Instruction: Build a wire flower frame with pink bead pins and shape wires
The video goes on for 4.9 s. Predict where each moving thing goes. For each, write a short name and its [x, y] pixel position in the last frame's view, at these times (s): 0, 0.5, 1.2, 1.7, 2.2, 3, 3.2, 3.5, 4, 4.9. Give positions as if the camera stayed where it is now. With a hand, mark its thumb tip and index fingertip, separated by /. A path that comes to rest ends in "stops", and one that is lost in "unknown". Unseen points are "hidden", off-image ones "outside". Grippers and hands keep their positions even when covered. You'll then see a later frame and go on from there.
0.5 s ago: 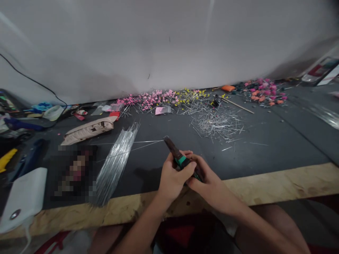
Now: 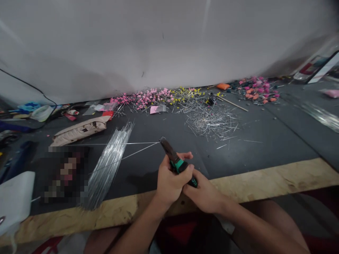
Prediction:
green and black pliers: [180, 165] [190, 172] [179, 193] [178, 192] [176, 192] [179, 185] [182, 186] [182, 184] [184, 177] [186, 174]
thin bent silver wire: [148, 144] [155, 141] [138, 155] [137, 153] [135, 150] [140, 141] [143, 145] [142, 144] [144, 151] [156, 146]
left hand: [191, 165]/[184, 160] [180, 164]/[182, 147] [144, 151]/[148, 157] [141, 148]/[144, 161] [142, 146]/[141, 158] [147, 144]/[149, 149] [150, 147]/[152, 151] [154, 148]/[152, 146] [152, 148]/[150, 147] [158, 156]/[154, 140]
right hand: [180, 183]/[173, 175] [189, 200]/[183, 194] [190, 223]/[175, 214] [192, 220]/[175, 221] [191, 216]/[175, 217] [190, 203]/[176, 207] [194, 204]/[179, 205] [195, 203]/[179, 203] [196, 195]/[180, 194] [199, 193]/[183, 192]

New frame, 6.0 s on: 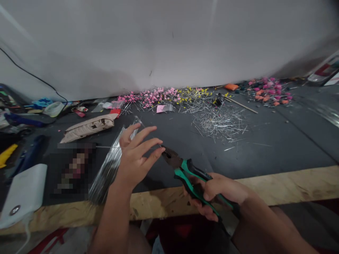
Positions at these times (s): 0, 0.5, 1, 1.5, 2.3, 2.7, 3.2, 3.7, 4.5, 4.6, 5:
green and black pliers: [190, 176] [189, 170] [191, 167] [187, 174] [190, 169] [189, 166] [190, 167] [189, 170] [192, 169] stops
thin bent silver wire: [150, 147] [152, 139] [155, 134] [154, 147] [152, 142] [154, 141] [155, 142] [155, 146] [153, 145] stops
left hand: [160, 149]/[163, 144] [168, 143]/[164, 155] [171, 150]/[171, 148] [163, 141]/[164, 138] [161, 146]/[161, 149] [166, 146]/[168, 152] [166, 147]/[165, 140] [164, 144]/[163, 146] [165, 145]/[164, 138] [165, 145]/[163, 144] [164, 146]/[166, 156]
right hand: [207, 199]/[189, 194] [197, 185]/[185, 180] [201, 184]/[188, 179] [200, 195]/[187, 190] [203, 189]/[189, 185] [198, 184]/[188, 180] [201, 186]/[188, 181] [199, 189]/[187, 184] [206, 189]/[193, 185] [205, 188]/[190, 182] [202, 186]/[188, 182]

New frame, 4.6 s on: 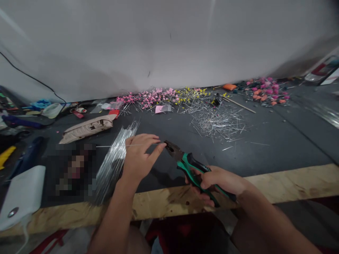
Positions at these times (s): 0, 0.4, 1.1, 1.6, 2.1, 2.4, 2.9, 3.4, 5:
left hand: [163, 145]/[161, 144] [162, 147]/[164, 156] [165, 148]/[164, 144] [164, 143]/[160, 149] [161, 148]/[165, 142] [162, 147]/[162, 144] [163, 146]/[163, 159] [166, 149]/[168, 147] [163, 144]/[163, 151]
right hand: [203, 187]/[189, 182] [200, 186]/[187, 182] [200, 185]/[188, 182] [200, 191]/[188, 185] [204, 193]/[194, 190] [205, 191]/[193, 187] [200, 186]/[191, 183] [201, 184]/[189, 178] [201, 188]/[189, 183]

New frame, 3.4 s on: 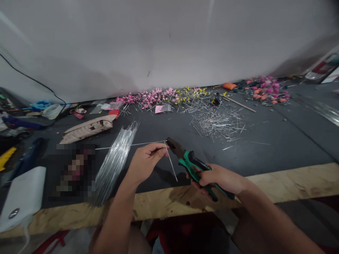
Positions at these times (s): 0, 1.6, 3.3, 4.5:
green and black pliers: [191, 165] [189, 167] [208, 158] [208, 176]
thin bent silver wire: [155, 143] [150, 146] [171, 128] [164, 150]
right hand: [201, 184]/[189, 179] [201, 188]/[189, 183] [220, 180]/[203, 172] [226, 197]/[208, 195]

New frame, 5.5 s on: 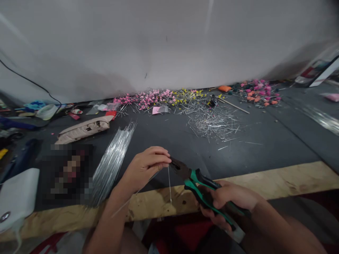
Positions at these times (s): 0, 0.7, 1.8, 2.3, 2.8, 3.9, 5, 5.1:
green and black pliers: [198, 185] [190, 180] [189, 172] [179, 157] [179, 155] [180, 158] [197, 169] [195, 168]
thin bent silver wire: [160, 169] [151, 162] [153, 159] [151, 141] [150, 139] [148, 151] [161, 149] [160, 147]
left hand: [166, 163]/[172, 163] [165, 156]/[164, 157] [157, 156]/[163, 154] [160, 156]/[162, 168] [152, 154]/[166, 160] [153, 147]/[151, 144] [170, 150]/[173, 141] [169, 149]/[173, 140]
right hand: [217, 207]/[198, 203] [207, 209]/[190, 199] [193, 189]/[182, 166] [184, 172]/[178, 152] [183, 170]/[177, 150] [184, 172]/[177, 152] [207, 192]/[201, 188] [206, 192]/[199, 188]

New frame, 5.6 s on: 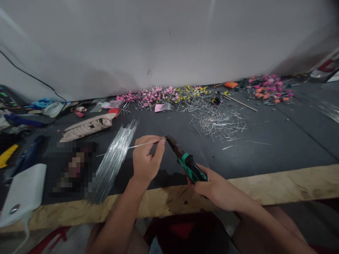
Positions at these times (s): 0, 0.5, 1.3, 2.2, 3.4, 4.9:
green and black pliers: [189, 164] [185, 158] [182, 165] [183, 165] [183, 164] [183, 168]
thin bent silver wire: [152, 143] [151, 136] [144, 144] [142, 141] [140, 146] [143, 149]
left hand: [162, 142]/[165, 142] [162, 146]/[167, 144] [155, 140]/[156, 144] [155, 141]/[156, 135] [156, 147]/[158, 145] [156, 144]/[156, 146]
right hand: [198, 188]/[193, 184] [191, 181]/[185, 177] [193, 186]/[187, 184] [195, 192]/[183, 184] [194, 188]/[183, 181] [193, 191]/[186, 188]

